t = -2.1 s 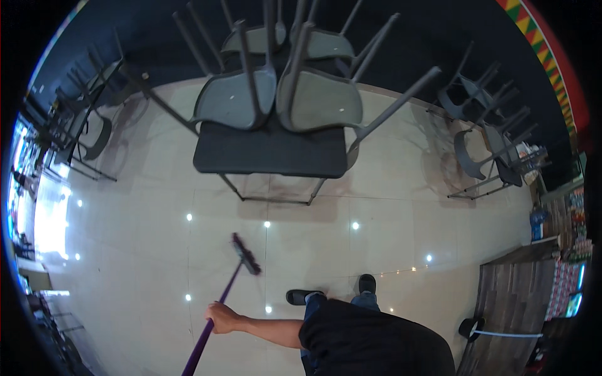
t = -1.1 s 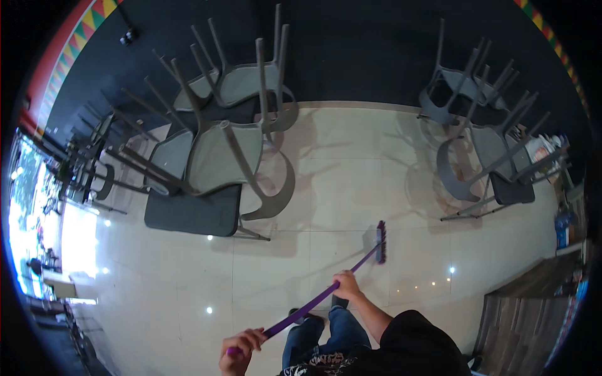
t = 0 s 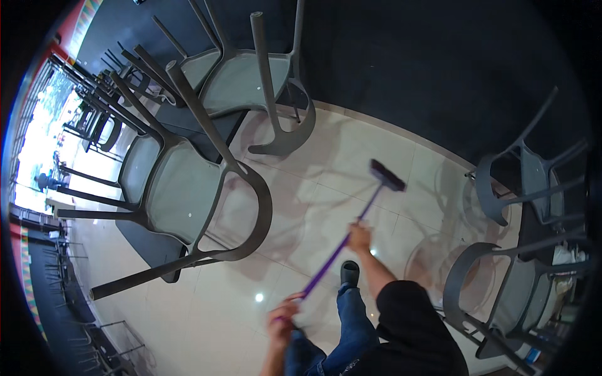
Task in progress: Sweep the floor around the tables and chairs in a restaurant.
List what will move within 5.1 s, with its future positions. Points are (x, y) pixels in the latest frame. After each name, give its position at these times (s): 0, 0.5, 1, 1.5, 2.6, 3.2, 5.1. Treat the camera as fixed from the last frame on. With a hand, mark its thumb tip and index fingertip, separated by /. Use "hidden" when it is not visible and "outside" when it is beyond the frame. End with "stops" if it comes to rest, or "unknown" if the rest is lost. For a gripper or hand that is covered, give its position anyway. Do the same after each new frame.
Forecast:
purple broom: (342, 245) (286, 274) (320, 153) (300, 268) (300, 180) (312, 321) (217, 340)
left hand: (287, 321)/(293, 321) outside (312, 200)/(319, 204) outside (298, 263)/(304, 253) outside outside
right hand: (350, 239)/(351, 229) (283, 291)/(283, 286) (321, 162)/(321, 159) (307, 275)/(306, 270) (308, 169)/(307, 167) (320, 302)/(316, 301) (242, 330)/(242, 326)

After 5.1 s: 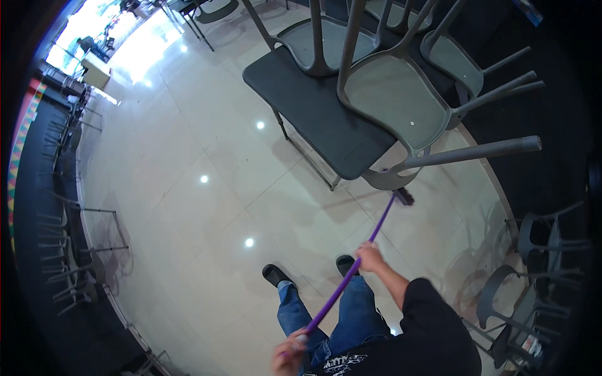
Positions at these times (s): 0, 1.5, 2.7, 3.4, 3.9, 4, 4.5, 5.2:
purple broom: (357, 266) (260, 268) (159, 130) (147, 227) (206, 282) (202, 254) (228, 310) (205, 331)
left hand: (290, 350)/(297, 355) (155, 260)/(159, 269) (60, 127)/(63, 147) (73, 321)/(89, 331) (116, 276)/(132, 284) (124, 268)/(143, 275) (99, 320)/(132, 320) outside
right hand: (358, 263)/(360, 259) (280, 270)/(286, 273) (187, 164)/(190, 162) (185, 240)/(187, 235) (260, 276)/(258, 274) (250, 242)/(246, 240) (287, 288)/(284, 288) (246, 296)/(243, 299)

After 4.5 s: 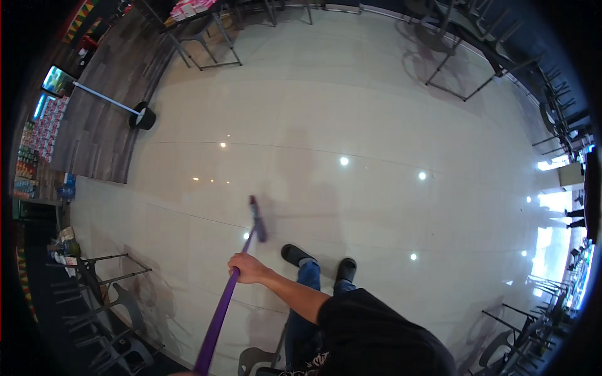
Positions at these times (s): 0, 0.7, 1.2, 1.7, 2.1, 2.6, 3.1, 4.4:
purple broom: (234, 276) (239, 203) (322, 130) (223, 75) (292, 74) (220, 39) (310, 22) outside
left hand: outside (74, 257)/(97, 274) (239, 98)/(242, 113) outside/(178, 27) (220, 19)/(219, 37) outside outside outside
right hand: (238, 274)/(240, 270) (262, 225)/(263, 216) (326, 165)/(331, 163) (223, 126)/(229, 123) (307, 121)/(312, 119) (216, 89)/(221, 87) (317, 69)/(323, 69) (227, 14)/(230, 13)

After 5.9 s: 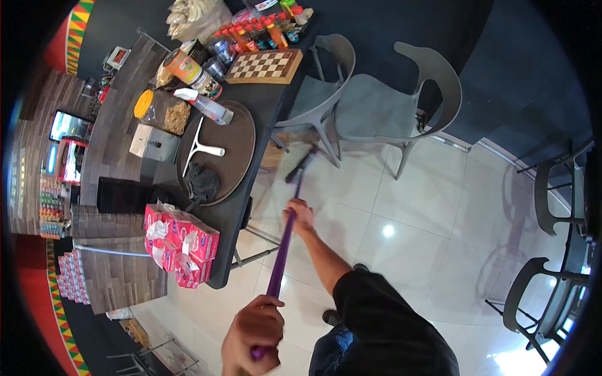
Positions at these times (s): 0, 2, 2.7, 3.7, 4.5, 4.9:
purple broom: (288, 229) (426, 249) (428, 265) (501, 283) (519, 223) (516, 226)
left hand: (284, 362)/(275, 360) (526, 273)/(521, 267) (529, 281)/(527, 273) unknown
right hand: (285, 220)/(289, 219) (422, 233)/(415, 234) (416, 245)/(409, 246) (509, 278)/(506, 280) (515, 222)/(512, 224) (500, 226)/(496, 226)

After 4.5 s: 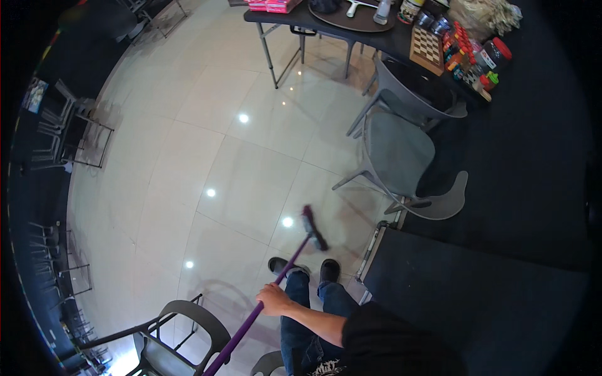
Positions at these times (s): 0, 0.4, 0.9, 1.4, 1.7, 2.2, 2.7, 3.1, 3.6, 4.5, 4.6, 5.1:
purple broom: (265, 298) (262, 291) (239, 298) (203, 295) (167, 300) (163, 241) (146, 306) (290, 363) (338, 357) (325, 355) (319, 339) (309, 329)
left hand: outside outside (139, 350)/(155, 361) (112, 358)/(130, 369) (105, 371)/outside (88, 308)/(107, 319) outside unknown
right hand: (269, 307)/(268, 303) (270, 292)/(271, 286) (268, 292)/(271, 289) (239, 288)/(243, 285) (202, 301)/(201, 298) (213, 241)/(214, 237) (184, 292)/(183, 287) (310, 303)/(304, 302) (343, 306)/(339, 308) (321, 327)/(317, 333) (316, 322)/(313, 329) (313, 317)/(309, 324)

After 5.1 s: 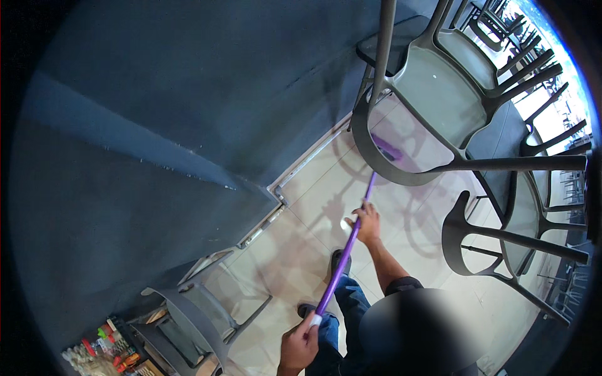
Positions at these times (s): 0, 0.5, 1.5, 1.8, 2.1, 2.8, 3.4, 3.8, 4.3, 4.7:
purple broom: (354, 235) (331, 241) (363, 239) (373, 242) (367, 240) (403, 222) (461, 259) (473, 316) (445, 334) (443, 323)
left hand: (314, 329)/(310, 318) (286, 368)/(283, 360) outside unknown
right hand: (347, 222)/(355, 213) (324, 240)/(329, 240) (322, 236)/(328, 235) (319, 243)/(327, 240) (316, 237)/(323, 237) (352, 201)/(357, 201) (412, 224)/(414, 229) (436, 289)/(437, 294) (414, 300)/(416, 301) (406, 283)/(409, 282)

